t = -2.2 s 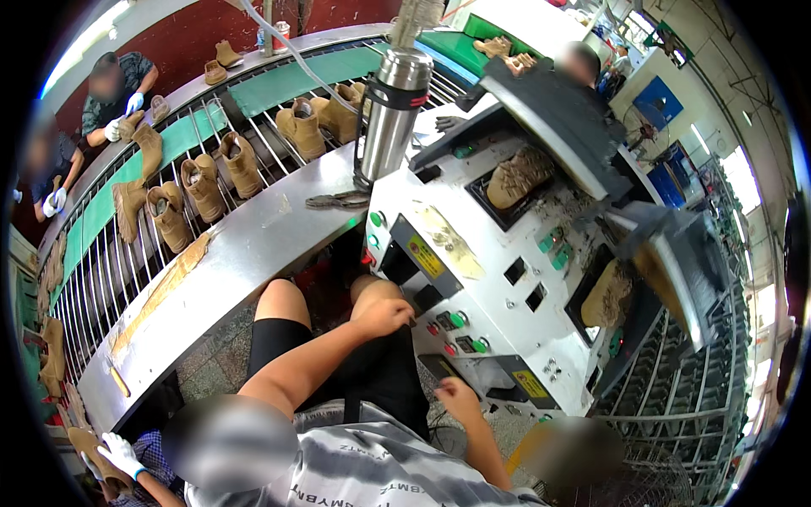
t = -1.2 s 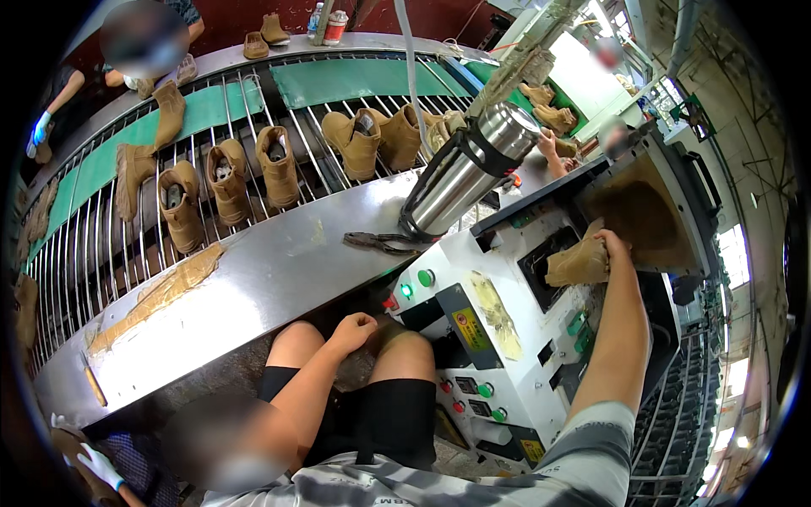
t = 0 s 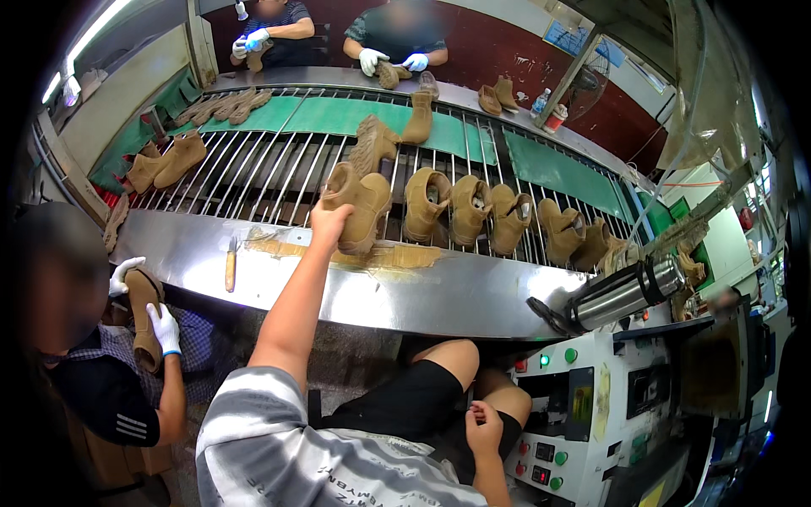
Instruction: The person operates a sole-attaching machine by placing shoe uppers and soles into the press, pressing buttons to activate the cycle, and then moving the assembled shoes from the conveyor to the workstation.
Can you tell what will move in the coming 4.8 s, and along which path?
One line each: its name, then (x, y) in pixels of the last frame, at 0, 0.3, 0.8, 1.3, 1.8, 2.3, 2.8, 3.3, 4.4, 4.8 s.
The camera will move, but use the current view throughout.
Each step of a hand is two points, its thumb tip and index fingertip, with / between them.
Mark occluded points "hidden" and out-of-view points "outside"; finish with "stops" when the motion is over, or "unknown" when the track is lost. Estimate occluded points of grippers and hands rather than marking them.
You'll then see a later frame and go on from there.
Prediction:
tan suede boot: (359, 209) (368, 214) (380, 205) (384, 194) (393, 194) stops
tan suede boot: (371, 143) (371, 143) (371, 143) (371, 143) (383, 140) (350, 147) (363, 291) (495, 393) (666, 403) (652, 389)
left hand: (350, 210)/(342, 197) (373, 220)/(355, 202) (386, 219)/(369, 205) (385, 218)/(371, 193) (383, 164)/(356, 148) (334, 150)/(334, 157) (315, 315)/(340, 314) (471, 339)/(471, 318) (520, 398)/(518, 392) (517, 385)/(515, 380)
right hand: (470, 411)/(474, 403) (461, 393)/(463, 388) (435, 294)/(437, 291) (430, 294)/(434, 295) (428, 294)/(433, 297) (423, 291)/(427, 293) (434, 274)/(415, 272) (553, 418)/(529, 381) (680, 405)/(683, 405) (665, 381)/(665, 393)

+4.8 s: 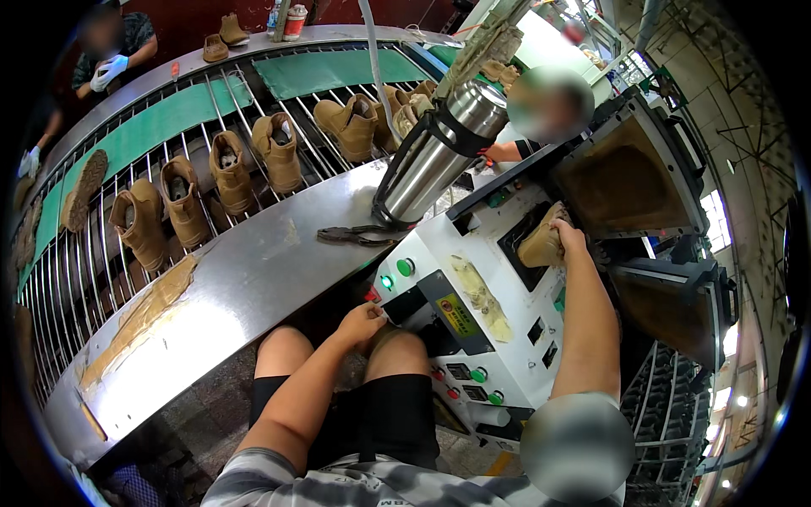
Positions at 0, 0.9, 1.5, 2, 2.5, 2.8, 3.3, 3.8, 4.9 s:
tan suede boot: (544, 238) (544, 233) (547, 235) (546, 234) (545, 233) (546, 233) (546, 233) (544, 236) (521, 244)
left hand: (382, 320)/(379, 314) (382, 321)/(379, 313) (381, 320)/(378, 310) (382, 319)/(379, 311) (378, 318)/(376, 311) (381, 318)/(378, 311) (380, 321)/(376, 312) (378, 317)/(375, 306) (341, 316)/(344, 314)
right hand: (554, 224)/(562, 234) (535, 225)/(553, 240) (529, 236)/(551, 227) (531, 237)/(552, 227) (530, 232)/(550, 223) (531, 235)/(551, 225) (528, 241)/(552, 227) (547, 246)/(565, 235) (610, 347)/(632, 347)

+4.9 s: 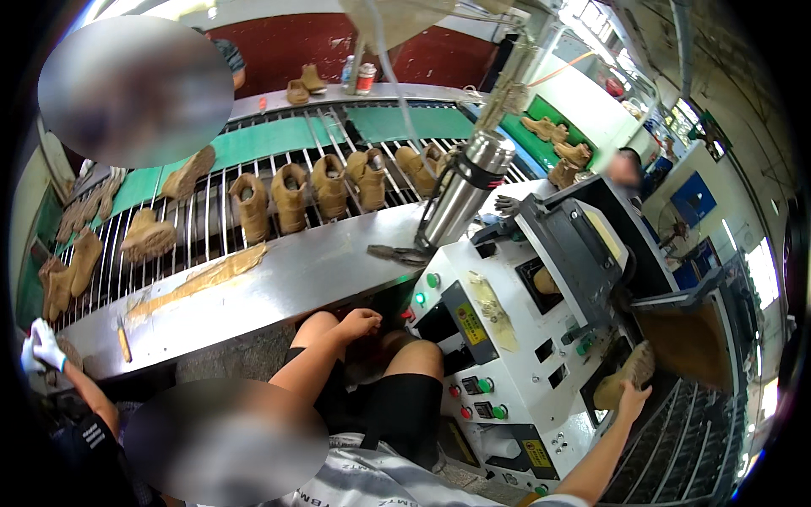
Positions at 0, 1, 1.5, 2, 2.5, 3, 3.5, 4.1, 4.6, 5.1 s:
tan suede boot: (625, 378) (244, 266) (220, 211) (230, 211) stops
tan suede zip boot: (148, 236) (148, 236) (148, 236) (157, 229) (163, 228) (274, 340) (420, 427) (455, 432) (501, 428) (635, 393)
left hand: (377, 319)/(380, 319) (210, 292)/(229, 276) (228, 222)/(213, 213) (160, 225)/(146, 248) (142, 238)/(154, 236) (255, 338)/(291, 332) (370, 365)/(379, 374) (427, 383)/(442, 372) (448, 415)/(469, 402) (360, 352)/(364, 350)
right hand: (626, 383)/(652, 386) (289, 351)/(297, 334) (377, 354)/(379, 352) (396, 351)/(397, 352) (383, 343)/(386, 344) (367, 320)/(335, 306) (484, 423)/(473, 399) (467, 451)/(443, 427) (508, 460)/(521, 418) (642, 397)/(664, 389)

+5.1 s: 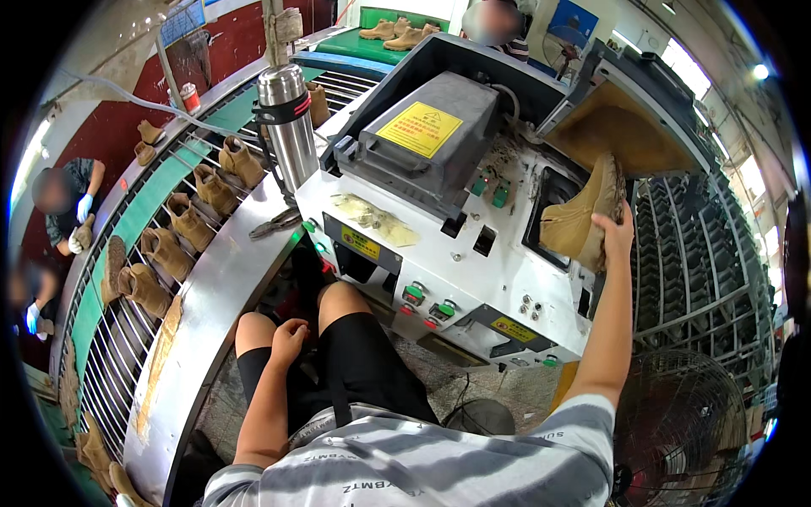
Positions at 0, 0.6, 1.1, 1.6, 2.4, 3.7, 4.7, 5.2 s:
tan suede zip boot: (585, 215) (566, 210) (562, 218) stops
left hand: (301, 329)/(304, 325) (313, 326)/(317, 324) (449, 323)/(449, 324) (331, 299)/(335, 300) (321, 276)/(326, 275) stops
right hand: (595, 216)/(618, 197) (559, 203)/(578, 202) (556, 360)/(548, 364) (381, 305)/(382, 302) (390, 254)/(391, 259) (392, 262)/(396, 261) (388, 255)/(395, 249) (364, 277)/(376, 261)

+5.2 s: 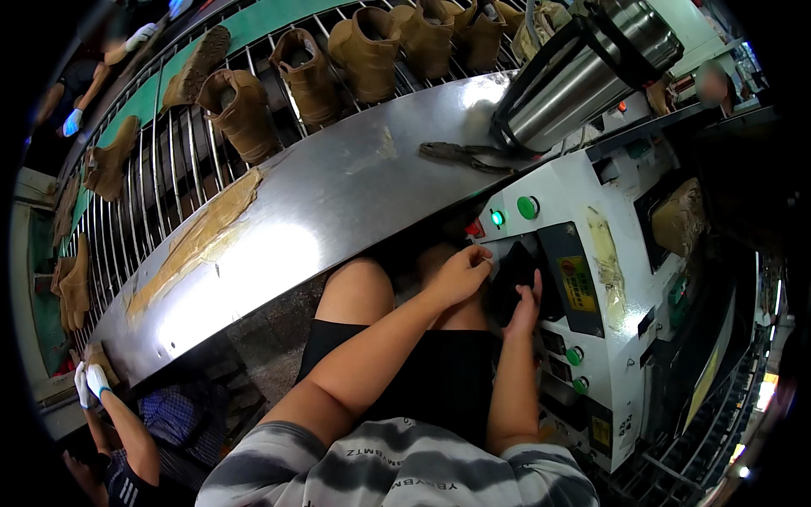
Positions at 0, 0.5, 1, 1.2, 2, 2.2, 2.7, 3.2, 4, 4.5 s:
left hand: (488, 263)/(488, 256) (512, 275)/(511, 266) (503, 279)/(507, 260) (502, 279)/(509, 255) (493, 280)/(504, 250) (493, 281)/(505, 249) (489, 277)/(504, 248) (494, 271)/(503, 236) (475, 242)/(498, 260) (469, 241)/(486, 259)
right hand: (520, 285)/(535, 268) (529, 288)/(552, 268) (524, 280)/(530, 274) (527, 279)/(544, 265) (514, 294)/(559, 264) (505, 304)/(551, 269) (511, 298)/(544, 269) (518, 295)/(528, 279) (520, 267)/(514, 267) (486, 273)/(492, 267)

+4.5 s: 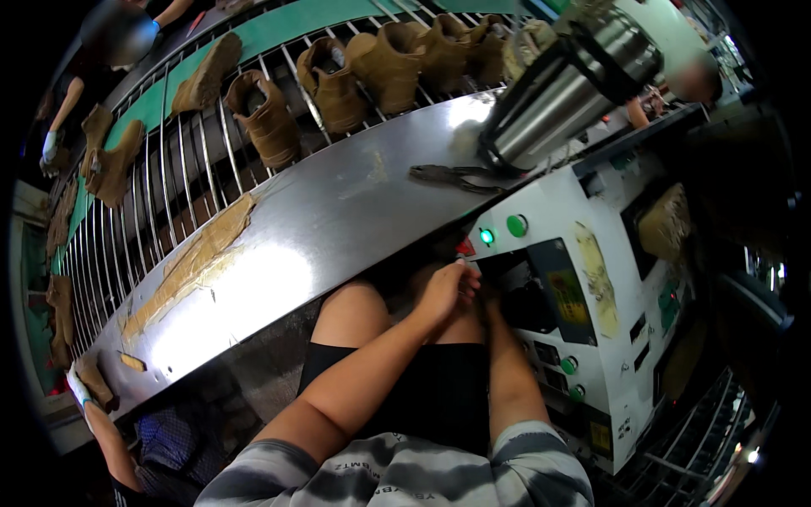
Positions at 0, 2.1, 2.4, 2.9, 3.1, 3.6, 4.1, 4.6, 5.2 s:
tan suede zip boot: (681, 359) (151, 198) (204, 135) (223, 128) stops
tan suede boot: (207, 75) (207, 75) (207, 75) (209, 62) (221, 59) (222, 54) (146, 83) (123, 363) (581, 459)
left hand: (459, 259)/(477, 277) (177, 208)/(189, 192) (245, 148)/(222, 149) (226, 87)/(205, 73) (237, 84)/(228, 58) (228, 79)/(230, 58) (149, 102)/(138, 84) (162, 351)/(188, 326) (486, 445)/(484, 436)
right hand: (478, 289)/(483, 282) (413, 336)/(416, 313) (331, 287)/(331, 276) (299, 270)/(297, 267) (297, 274)/(296, 270) (295, 271)/(294, 269) (298, 264)/(299, 261) (274, 313)/(241, 257) (578, 427)/(569, 371)

